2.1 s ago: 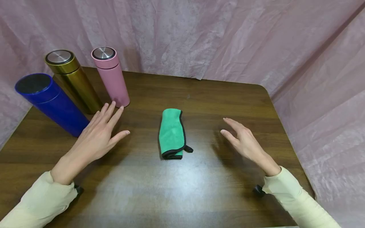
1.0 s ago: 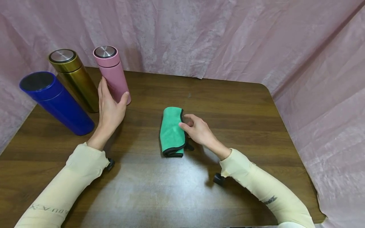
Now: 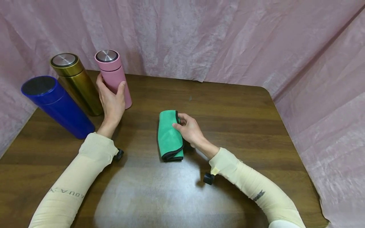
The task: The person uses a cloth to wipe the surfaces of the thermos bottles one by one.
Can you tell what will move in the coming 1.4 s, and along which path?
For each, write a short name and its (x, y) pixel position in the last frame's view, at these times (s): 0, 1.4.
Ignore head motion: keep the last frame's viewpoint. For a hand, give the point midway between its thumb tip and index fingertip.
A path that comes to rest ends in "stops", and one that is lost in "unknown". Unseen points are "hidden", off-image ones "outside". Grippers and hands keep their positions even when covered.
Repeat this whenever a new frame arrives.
green cloth with black trim: (171, 135) (187, 128)
right hand: (173, 119) (188, 114)

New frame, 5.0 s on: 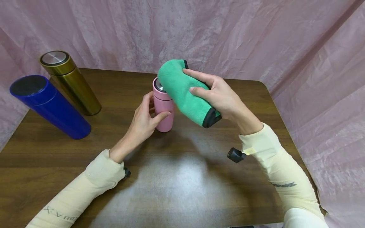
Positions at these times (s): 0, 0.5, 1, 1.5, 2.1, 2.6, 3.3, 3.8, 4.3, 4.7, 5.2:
green cloth with black trim: (188, 93) (191, 101) (184, 88) (194, 89) (189, 95) (183, 85) (200, 92) (193, 94) (182, 88) (186, 80) (195, 79)
right hand: (185, 80) (187, 87) (179, 77) (189, 77) (183, 83) (178, 74) (192, 80) (185, 82) (174, 77) (181, 70) (193, 65)

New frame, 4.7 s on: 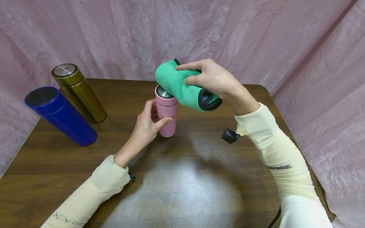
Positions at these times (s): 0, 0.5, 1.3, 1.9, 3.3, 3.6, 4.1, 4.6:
green cloth with black trim: (186, 85) (195, 84) (189, 102) (187, 122) (194, 99) (191, 102) (188, 118) (187, 130)
right hand: (181, 76) (192, 71) (185, 92) (180, 112) (190, 87) (186, 92) (182, 108) (179, 119)

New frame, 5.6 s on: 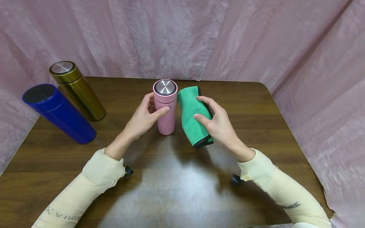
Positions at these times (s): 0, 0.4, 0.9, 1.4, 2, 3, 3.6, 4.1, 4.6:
pink thermos bottle: (165, 109) (166, 108) (165, 104) (163, 101) stops
green cloth with black trim: (195, 117) (194, 109) (183, 105) (179, 120) (183, 141) (189, 95) (180, 109) (180, 133) (182, 137)
left hand: (162, 101) (163, 98) (163, 90) (161, 85) (160, 84) (161, 86) (159, 86) stops
right hand: (193, 107) (194, 99) (182, 99) (177, 114) (176, 132) (186, 83) (178, 99) (176, 125) (175, 128)

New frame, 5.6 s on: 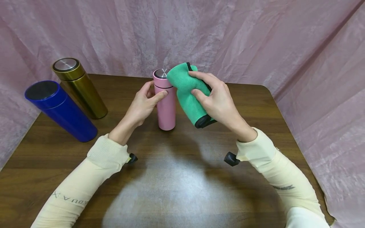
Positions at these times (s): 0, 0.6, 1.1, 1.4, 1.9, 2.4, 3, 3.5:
pink thermos bottle: (165, 101) (165, 101) (163, 100) (163, 100) (164, 101) (160, 98) (161, 91) (164, 96)
green cloth with black trim: (192, 95) (182, 112) (180, 131) (182, 140) (187, 140) (202, 134) (210, 130) (203, 125)
left hand: (162, 86) (160, 86) (159, 85) (158, 85) (160, 87) (151, 83) (145, 77) (144, 83)
right hand: (189, 83) (180, 101) (178, 123) (177, 131) (180, 131) (200, 123) (214, 122) (208, 116)

